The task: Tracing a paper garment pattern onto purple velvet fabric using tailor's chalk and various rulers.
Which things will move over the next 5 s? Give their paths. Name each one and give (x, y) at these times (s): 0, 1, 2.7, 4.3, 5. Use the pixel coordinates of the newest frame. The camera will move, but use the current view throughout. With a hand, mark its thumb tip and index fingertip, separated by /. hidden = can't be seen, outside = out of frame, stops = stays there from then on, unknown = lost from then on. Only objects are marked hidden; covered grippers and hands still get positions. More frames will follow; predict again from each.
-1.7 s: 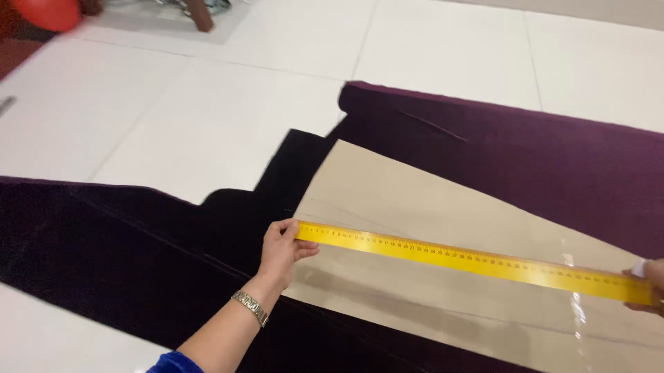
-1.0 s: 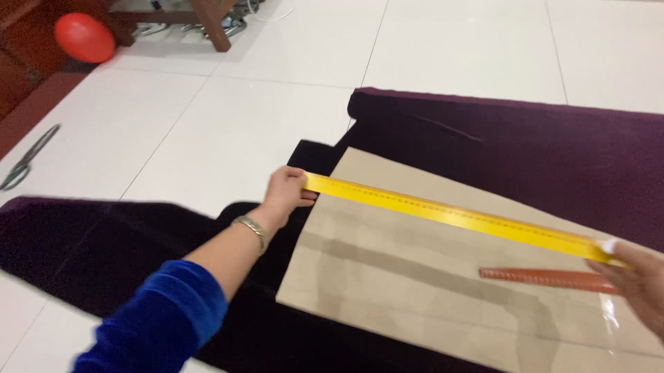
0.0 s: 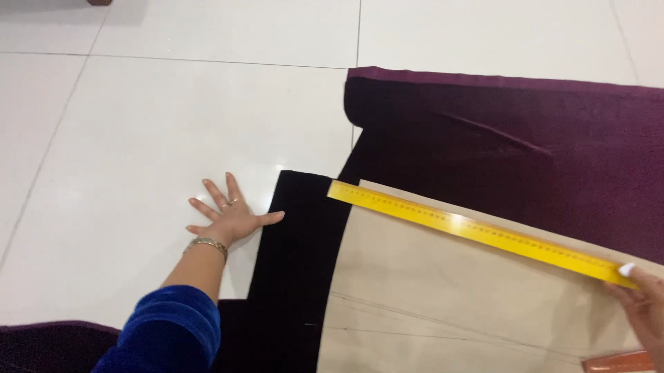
yellow straight ruler: (479, 232) (490, 227) outside outside outside
left hand: (286, 217)/(226, 174) (288, 210)/(227, 172) outside outside outside
right hand: (629, 268)/(630, 271) (631, 257)/(629, 256) unknown

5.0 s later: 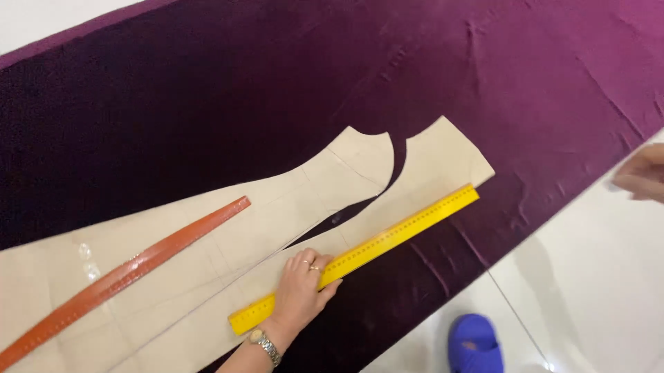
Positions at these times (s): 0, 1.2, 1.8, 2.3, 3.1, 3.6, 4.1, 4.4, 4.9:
white tailor's chalk: hidden (438, 126) (347, 135) (271, 156) (195, 193) (186, 199) (182, 201) (202, 198) (206, 195)
left hand: (338, 282)/(331, 258) (319, 230)/(319, 206) (314, 201)/(288, 187) (250, 222)/(231, 213) (212, 228)/(206, 213) (216, 228)/(206, 207) (218, 227)/(208, 206) (217, 226)/(208, 206) (219, 227)/(213, 203)
right hand: (594, 176)/(592, 179) (440, 131)/(432, 122) (348, 130)/(343, 127) (275, 157)/(266, 152) (203, 190)/(194, 190) (193, 195)/(186, 195) (189, 196)/(183, 200) (205, 189)/(201, 195) (212, 189)/(204, 193)

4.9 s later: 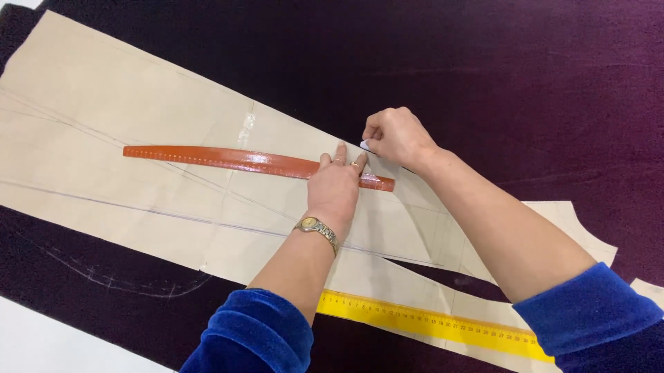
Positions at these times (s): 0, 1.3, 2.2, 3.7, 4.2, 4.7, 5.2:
white tailor's chalk: (366, 145) (384, 155) (410, 163) (438, 180) (442, 185) (492, 187) (459, 186)
left hand: (351, 180)/(363, 156) (351, 187)/(375, 161) (410, 210)/(412, 182) (432, 229)/(438, 198) (434, 234)/(441, 196) (437, 234)/(443, 196) (456, 252)/(465, 213)
right hand: (376, 144)/(367, 142) (395, 155)/(386, 153) (420, 163)/(412, 157) (450, 182)/(439, 177) (452, 187)/(443, 182) (502, 191)/(491, 185) (470, 188)/(460, 182)

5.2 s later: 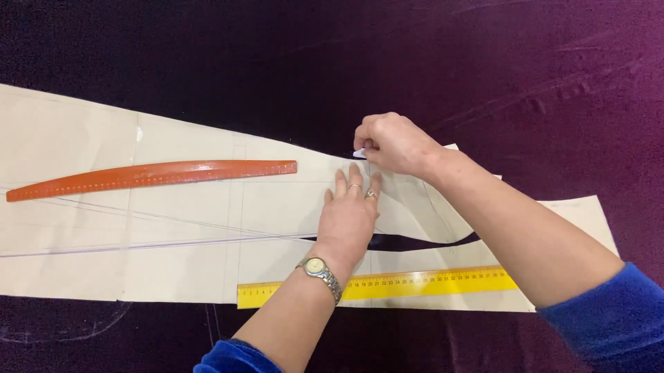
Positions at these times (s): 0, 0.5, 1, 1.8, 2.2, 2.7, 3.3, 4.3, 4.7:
white tailor's chalk: (360, 153) (361, 158) (395, 151) (401, 154) (403, 155) (409, 155) (456, 138) (433, 146) (453, 141)
left hand: (373, 216)/(374, 177) (371, 218)/(379, 178) (368, 214)/(387, 170) (380, 199)/(399, 165) (380, 197)/(397, 170) (382, 196)/(404, 167) (374, 205)/(402, 163) (414, 213)/(446, 170) (412, 214)/(446, 171)
right hand: (370, 153)/(361, 149) (372, 157)/(363, 156) (406, 150)/(399, 151) (410, 154)/(403, 154) (412, 155)/(408, 155) (419, 151)/(417, 154) (468, 137)/(461, 137) (442, 147)/(435, 148) (463, 140)/(456, 142)

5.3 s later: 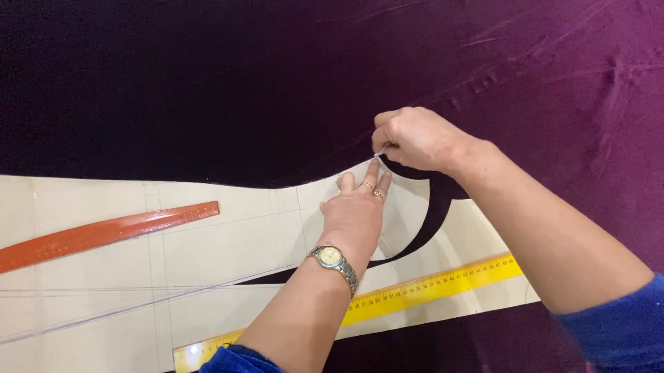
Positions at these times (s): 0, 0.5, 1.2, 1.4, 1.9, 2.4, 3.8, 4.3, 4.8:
white tailor's chalk: (379, 153) (387, 155) (386, 163) (398, 164) (390, 165) (408, 172) (413, 178) (423, 180) (459, 177)
left hand: (351, 227)/(382, 179) (352, 226)/(386, 179) (353, 226)/(387, 180) (352, 226)/(386, 180) (354, 225)/(392, 184) (353, 229)/(394, 188) (364, 236)/(396, 197) (365, 236)/(411, 191) (365, 232)/(413, 187)
right hand: (389, 149)/(384, 153) (398, 160)/(389, 147) (399, 162)/(390, 160) (408, 165)/(399, 162) (401, 165)/(393, 163) (418, 171)/(409, 169) (424, 178)/(420, 179) (436, 176)/(431, 182) (471, 178)/(464, 174)

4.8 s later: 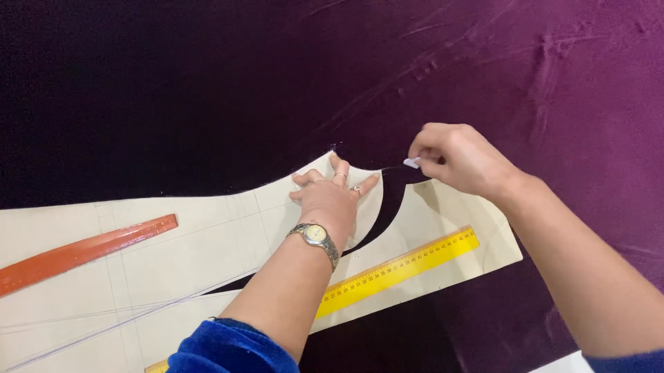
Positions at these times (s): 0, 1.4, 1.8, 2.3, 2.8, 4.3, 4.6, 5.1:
white tailor's chalk: (411, 163) (462, 191) (429, 191) (393, 170) (387, 170) (382, 169) (396, 167) (387, 183)
left hand: (328, 226)/(371, 178) (315, 218)/(322, 214) (364, 217)/(372, 200) (362, 221)/(378, 187) stops
right hand: (422, 162)/(415, 160) (463, 193)/(463, 194) (429, 194)/(432, 184) (397, 176)/(396, 164) (395, 176)/(390, 163) (390, 169)/(386, 164) (399, 172)/(396, 161) (395, 190)/(389, 177)

